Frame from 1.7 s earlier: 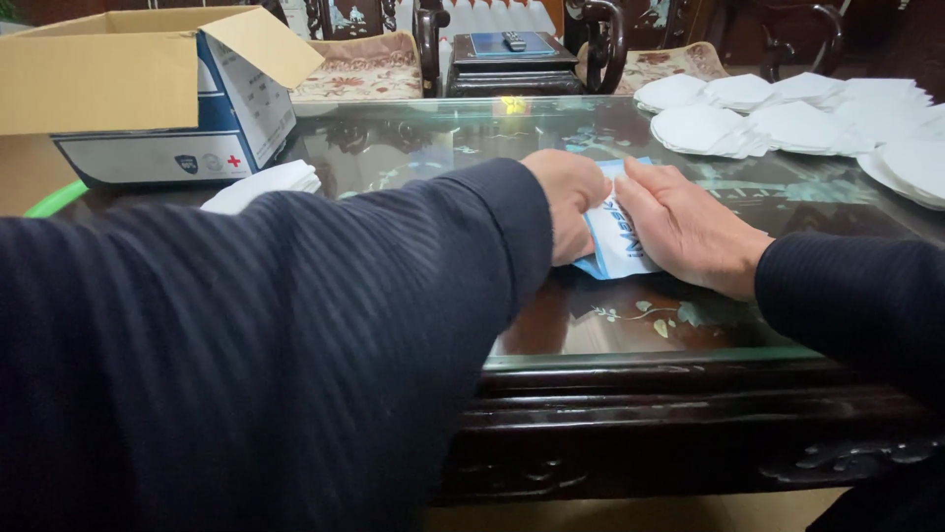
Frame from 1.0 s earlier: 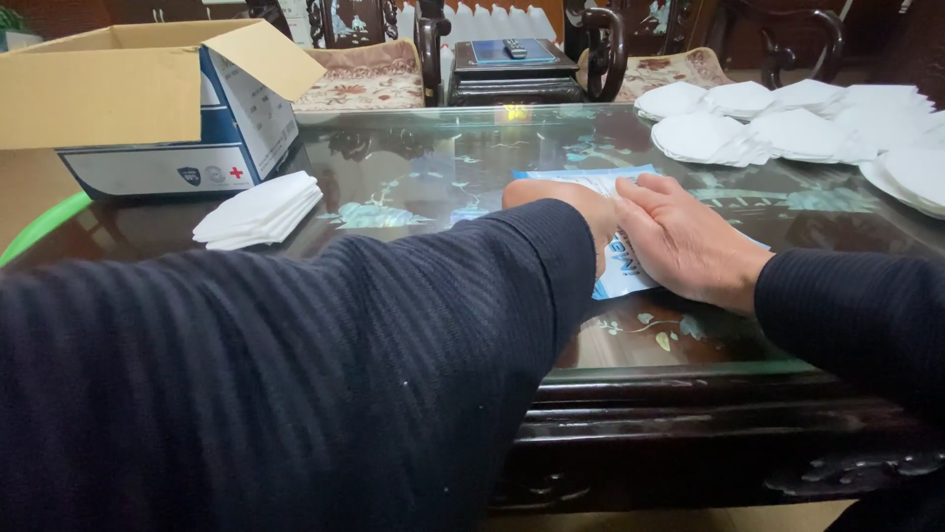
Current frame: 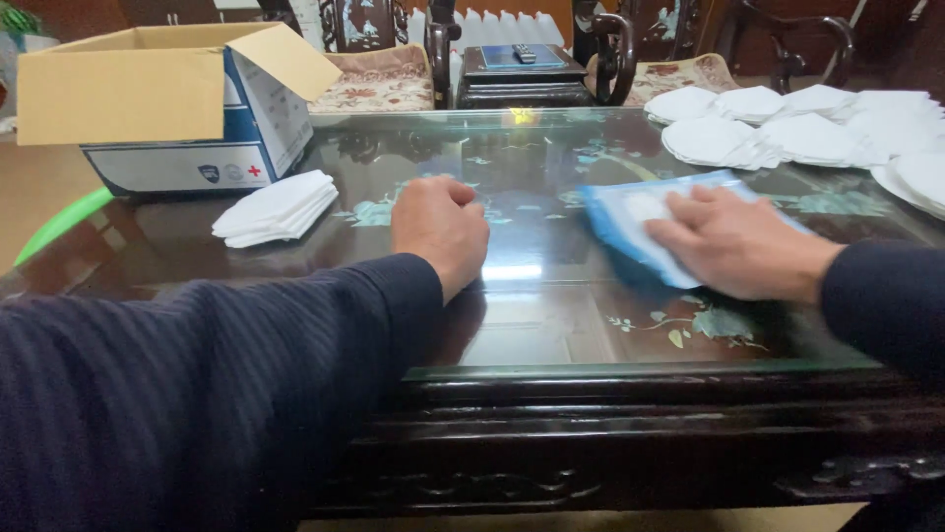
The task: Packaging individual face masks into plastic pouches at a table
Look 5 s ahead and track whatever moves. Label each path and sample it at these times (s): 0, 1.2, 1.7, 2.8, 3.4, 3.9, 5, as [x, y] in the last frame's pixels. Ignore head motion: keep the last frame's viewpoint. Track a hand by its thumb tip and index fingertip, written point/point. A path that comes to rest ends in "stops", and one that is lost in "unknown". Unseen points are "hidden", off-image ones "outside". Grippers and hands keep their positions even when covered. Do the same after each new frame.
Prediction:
blue and white plastic mask pouch: [679, 225] [797, 216] [797, 218] hidden hidden hidden [790, 202]
white folded face mask: [276, 201] [276, 201] [279, 199] [527, 184] [522, 166] [521, 196] [523, 205]
left hand: [472, 211]/[474, 202] [281, 221]/[219, 219] [282, 223]/[207, 212] [532, 189]/[515, 207] [526, 209]/[518, 212] [510, 196]/[511, 194] [506, 208]/[521, 201]
right hand: [651, 218]/[679, 236] [773, 205]/[797, 240] [774, 207]/[795, 244] [548, 204]/[542, 214] [548, 206]/[545, 213] [560, 201]/[552, 211] [754, 212]/[765, 232]

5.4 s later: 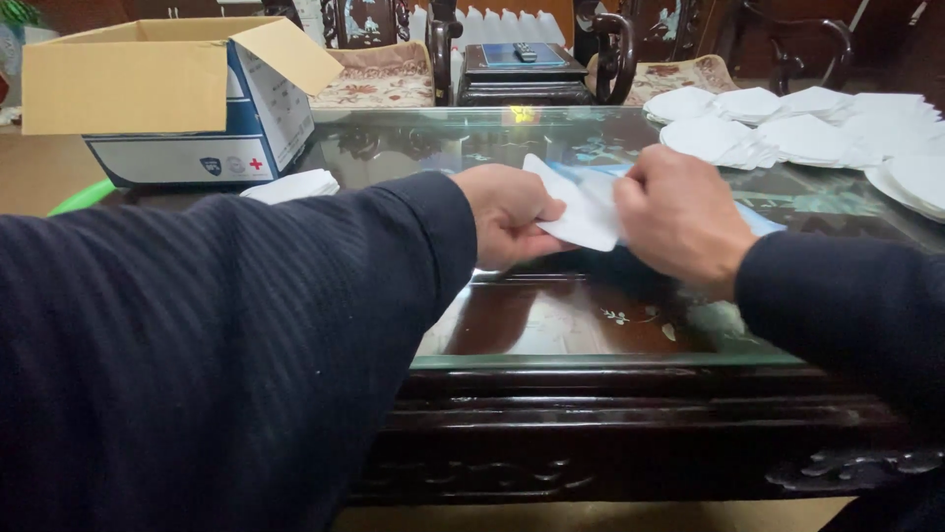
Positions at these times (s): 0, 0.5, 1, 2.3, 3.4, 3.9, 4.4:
blue and white plastic mask pouch: [657, 214] [623, 218] [624, 225] [621, 220] [764, 212] [795, 209] [787, 212]
left hand: [571, 200]/[557, 208] [576, 173]/[571, 193] [566, 242]/[574, 225] [567, 254]/[556, 238] [441, 212]/[450, 205] [330, 159]/[330, 152] [281, 222]/[217, 212]
right hand: [629, 177]/[621, 200] [595, 173]/[603, 174] [602, 186]/[602, 171] [599, 204]/[608, 229] [749, 216]/[774, 244] [772, 203]/[770, 211] [768, 206]/[787, 237]

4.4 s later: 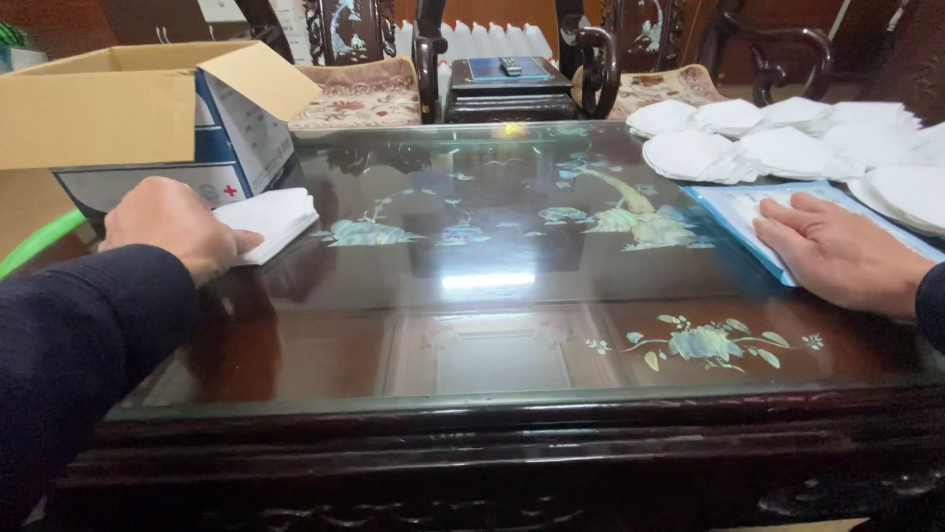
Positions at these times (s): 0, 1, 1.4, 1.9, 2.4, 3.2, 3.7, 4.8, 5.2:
blue and white plastic mask pouch: [783, 225] [783, 225] [783, 225] [783, 225] [783, 225] [783, 225] [770, 215] [607, 244] [613, 241]
white folded face mask: [266, 219] [528, 183] [521, 204] [523, 202] [522, 181] [501, 217] [502, 217] hidden hidden
left hand: [263, 249]/[196, 240] [505, 178]/[513, 204] [507, 211]/[507, 222] [507, 217]/[508, 223] [497, 216]/[498, 220] [492, 214]/[502, 213] [490, 217]/[498, 212] [589, 184]/[573, 212] [620, 207]/[597, 213]
right hand: [758, 221]/[779, 251] [515, 210]/[520, 211] [534, 199]/[531, 216] [538, 214]/[532, 218] [542, 213]/[531, 220] [722, 170]/[729, 167] [745, 219]/[749, 239] [587, 200]/[599, 200] [600, 202]/[603, 192]

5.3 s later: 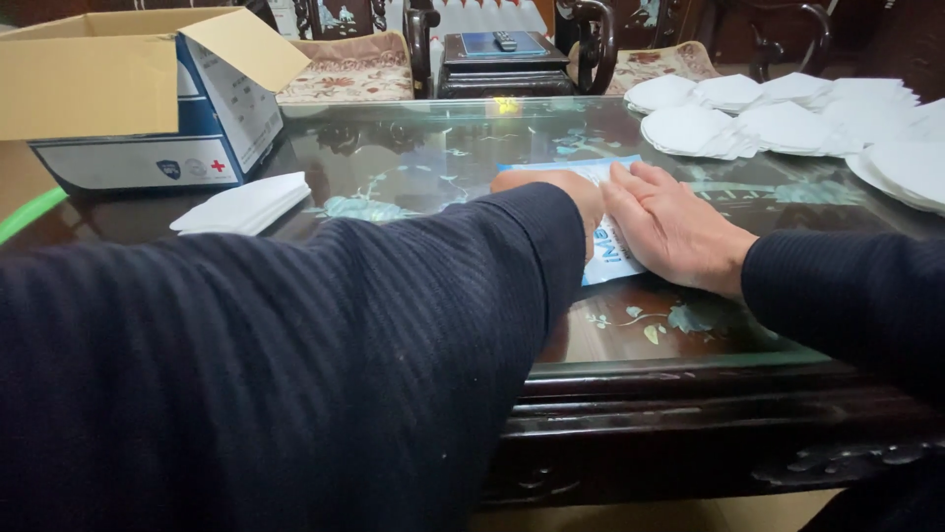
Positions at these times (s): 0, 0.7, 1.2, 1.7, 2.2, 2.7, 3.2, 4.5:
blue and white plastic mask pouch: [611, 219] [605, 217] [605, 221] [670, 215] [740, 205] [749, 189] stops
white folded face mask: [244, 199] [244, 199] [244, 199] [244, 199] [244, 199] [244, 199] [220, 196] [497, 174]
left hand: [621, 190]/[596, 194] [586, 248]/[566, 244] [516, 201]/[493, 209] [443, 205]/[451, 200] [442, 207]/[454, 202] [236, 222]/[183, 220] [240, 227]/[195, 220] [499, 178]/[486, 188]
right hand: [606, 181]/[611, 204] [596, 190]/[604, 218] [564, 196]/[573, 187] [681, 211]/[704, 238] [746, 191]/[762, 219] [741, 192]/[755, 222] [740, 191]/[746, 216] [515, 189]/[512, 198]

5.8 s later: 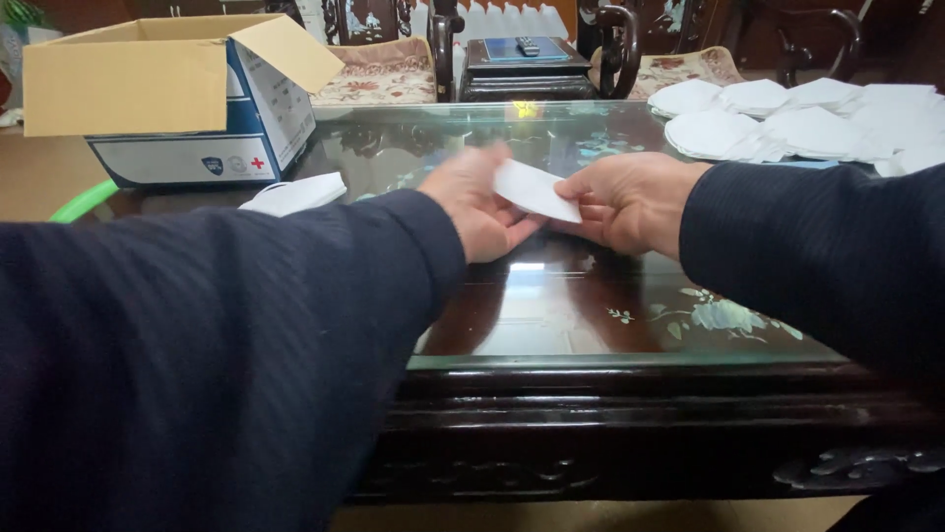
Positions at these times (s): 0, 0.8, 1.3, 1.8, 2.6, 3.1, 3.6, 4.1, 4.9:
blue and white plastic mask pouch: [797, 166] [773, 184] [624, 166] [599, 194] [622, 201] [620, 201] [636, 211] [721, 206] [765, 195]
white folded face mask: [534, 191] [539, 197] [572, 193] hidden hidden hidden hidden hidden hidden
left hand: [491, 155]/[517, 181] [524, 198]/[528, 200] [562, 189]/[545, 199] [599, 221]/[581, 205] [584, 235]/[585, 225] [588, 230]/[588, 220] [569, 229]/[565, 214] [476, 200]/[481, 199] [456, 188]/[456, 180]
right hand: [557, 194]/[567, 193] [752, 199]/[760, 216] [615, 165]/[612, 184] [608, 167]/[618, 198] [608, 173]/[605, 206] [605, 188]/[597, 197] [600, 193]/[588, 181] [731, 209]/[750, 237] [765, 192]/[767, 181]

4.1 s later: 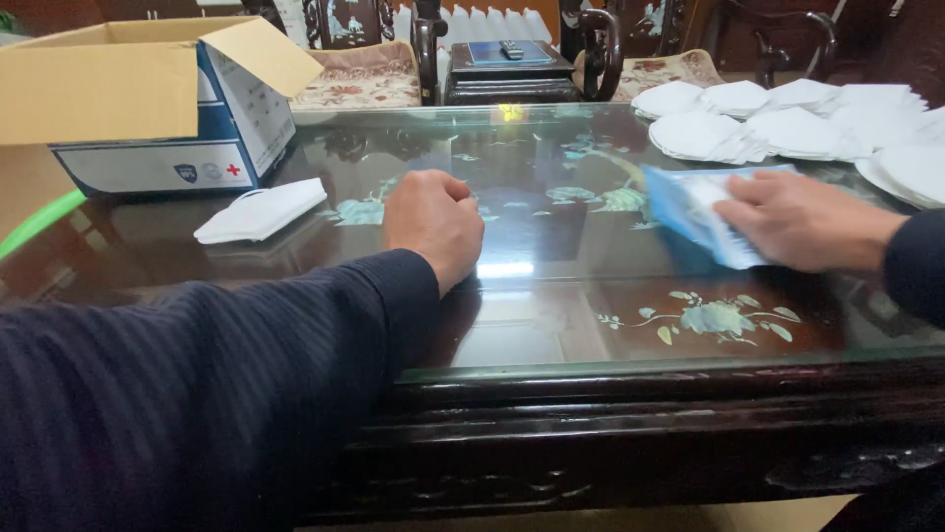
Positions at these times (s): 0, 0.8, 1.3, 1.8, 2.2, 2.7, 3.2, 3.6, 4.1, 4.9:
blue and white plastic mask pouch: [723, 213] [767, 200] [776, 187] [776, 187] [776, 187] [776, 187] [776, 187] [776, 187] [776, 187] [752, 194]
white folded face mask: [263, 208] [263, 208] [263, 208] [275, 180] [515, 151] [523, 177] [521, 152] [521, 182] [521, 194] [520, 193]
left hand: [467, 205]/[472, 204] [446, 194]/[446, 186] [267, 226]/[223, 242] [254, 191]/[231, 185] [480, 132]/[478, 156] [520, 189]/[500, 197] [515, 197]/[501, 201] [484, 178]/[504, 195] [506, 189]/[504, 195] [503, 199]/[511, 203]
right hand: [722, 211]/[741, 239] [756, 194]/[756, 183] [755, 194]/[755, 183] [760, 177]/[804, 148] [545, 146]/[535, 154] [543, 196]/[541, 203] [553, 194]/[543, 199] [542, 196]/[537, 198] [554, 186]/[568, 186] [726, 194]/[734, 215]

